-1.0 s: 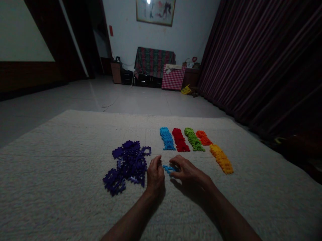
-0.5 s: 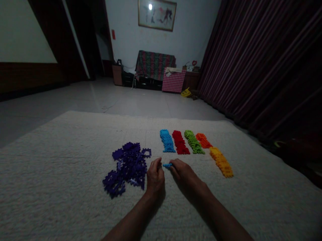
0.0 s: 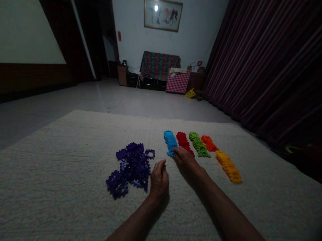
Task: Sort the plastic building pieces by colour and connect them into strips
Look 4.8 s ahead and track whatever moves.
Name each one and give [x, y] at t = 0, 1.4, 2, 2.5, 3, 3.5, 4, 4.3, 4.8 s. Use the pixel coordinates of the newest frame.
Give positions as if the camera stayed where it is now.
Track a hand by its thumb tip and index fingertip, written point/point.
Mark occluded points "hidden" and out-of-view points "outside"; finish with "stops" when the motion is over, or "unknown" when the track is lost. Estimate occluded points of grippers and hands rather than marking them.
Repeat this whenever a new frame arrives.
pile of purple building pieces: [131, 169] [133, 168] [136, 169] [138, 170] [136, 170] [137, 169] [137, 171] [135, 176] [133, 175]
purple open frame piece: [150, 154] [148, 155] hidden hidden hidden hidden hidden [154, 156] [153, 139]
left hand: [163, 170]/[167, 161] [127, 149]/[128, 144] [137, 146]/[138, 141] [145, 147]/[147, 144] [128, 155]/[130, 150] [135, 142]/[136, 139] [146, 144]/[150, 140] [144, 151]/[149, 147] [139, 141]/[141, 139]
right hand: [175, 154]/[172, 153] [151, 159]/[150, 153] [154, 158]/[150, 152] [154, 160]/[149, 152] [155, 159]/[150, 154] [157, 155]/[154, 147] [157, 163]/[153, 150] [156, 163]/[152, 151] [157, 146]/[152, 136]

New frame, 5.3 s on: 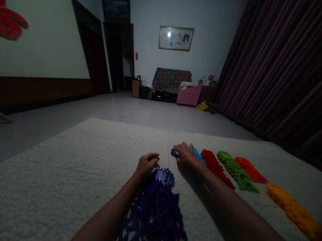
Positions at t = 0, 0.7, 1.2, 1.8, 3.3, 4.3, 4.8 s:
solid purple square piece: [162, 176] [162, 176] [160, 175] [176, 166] [174, 152] stops
purple cut-out square piece: hidden hidden hidden [170, 180] [171, 177] [174, 170] [175, 163]
left hand: [159, 159]/[159, 156] [158, 158]/[159, 155] [158, 159]/[159, 155] [159, 160]/[159, 156] [159, 160]/[160, 156] [162, 166]/[166, 163] [162, 166]/[166, 163]
right hand: [180, 157]/[173, 150] [165, 169]/[164, 164] [164, 175]/[163, 172] [182, 171]/[177, 165] [172, 175]/[173, 177] [178, 176]/[173, 165] [179, 168]/[174, 159]

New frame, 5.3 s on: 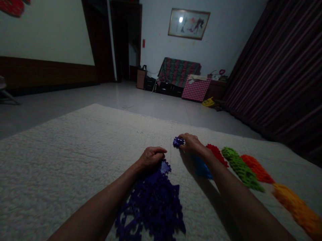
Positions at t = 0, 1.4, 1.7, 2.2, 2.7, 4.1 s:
solid purple square piece: [165, 167] [170, 157] [169, 163] [171, 157] [179, 140] [179, 141]
solid purple square piece: hidden [156, 169] [156, 169] [156, 169] [156, 169] [170, 156]
left hand: [163, 156]/[168, 153] [161, 152]/[164, 148] [161, 152]/[164, 147] [161, 152]/[164, 148] [162, 152]/[164, 148] [159, 150]/[162, 145]
right hand: [182, 145]/[179, 138] [177, 157]/[175, 156] [179, 168]/[174, 163] [176, 162]/[172, 155] [181, 143]/[179, 137] [176, 159]/[175, 158]

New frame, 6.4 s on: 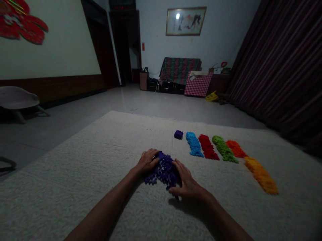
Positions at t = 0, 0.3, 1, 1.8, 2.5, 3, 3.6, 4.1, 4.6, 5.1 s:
pile of purple building pieces: [164, 171] [165, 169] [167, 161] stops
solid purple square piece: hidden hidden [166, 147] [166, 142] [179, 134] [178, 132] stops
purple window piece: hidden hidden hidden hidden [166, 149] [166, 149] [165, 150] [170, 138] [171, 142] [176, 137]
left hand: [158, 159]/[160, 153] [161, 160]/[164, 153] [161, 145]/[162, 141] [161, 142]/[162, 137] [155, 141]/[156, 137] [155, 142]/[157, 138] [157, 144]/[160, 141] stops
right hand: [171, 189]/[171, 162] [172, 182]/[171, 161] [174, 155]/[172, 149] [172, 143]/[169, 143] [177, 140]/[176, 134] [179, 135]/[177, 130] [169, 148]/[167, 148] [174, 139]/[173, 140] [174, 146]/[171, 143] [178, 140]/[176, 133]

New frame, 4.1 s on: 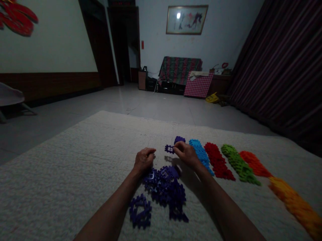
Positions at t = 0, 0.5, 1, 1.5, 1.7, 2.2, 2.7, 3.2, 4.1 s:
purple window piece: [170, 149] [171, 154] [177, 146] [177, 147] [178, 148] [179, 149] hidden hidden hidden
solid purple square piece: [174, 172] [174, 172] [174, 172] [174, 172] [174, 172] [174, 170] [178, 148] stops
purple window piece: [164, 173] [164, 173] [164, 173] [164, 173] [164, 173] [164, 173] [164, 173] [164, 173] [171, 165]
right hand: [174, 149]/[173, 151] [174, 159]/[170, 154] [180, 151]/[176, 141] [179, 152]/[176, 143] [176, 159]/[171, 152] [180, 175]/[170, 167] [181, 153]/[177, 145] [173, 160]/[169, 155] [178, 169]/[173, 163]

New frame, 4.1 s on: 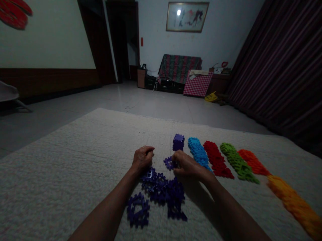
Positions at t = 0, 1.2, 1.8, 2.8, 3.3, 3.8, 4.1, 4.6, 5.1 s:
purple window piece: [170, 163] hidden [178, 147] [178, 147] [178, 147] hidden hidden hidden hidden
purple window piece: [149, 175] [149, 175] [148, 174] [169, 161] [170, 163] [177, 151] stops
left hand: [151, 152]/[155, 150] [150, 152]/[153, 148] [148, 148]/[150, 145] stops
right hand: [177, 167]/[172, 162] [172, 158]/[168, 155] [151, 174]/[152, 171] [174, 167]/[170, 159] [175, 168]/[166, 159] [178, 155]/[175, 145] [178, 155]/[176, 146] [171, 163]/[168, 161] [165, 172]/[163, 172]

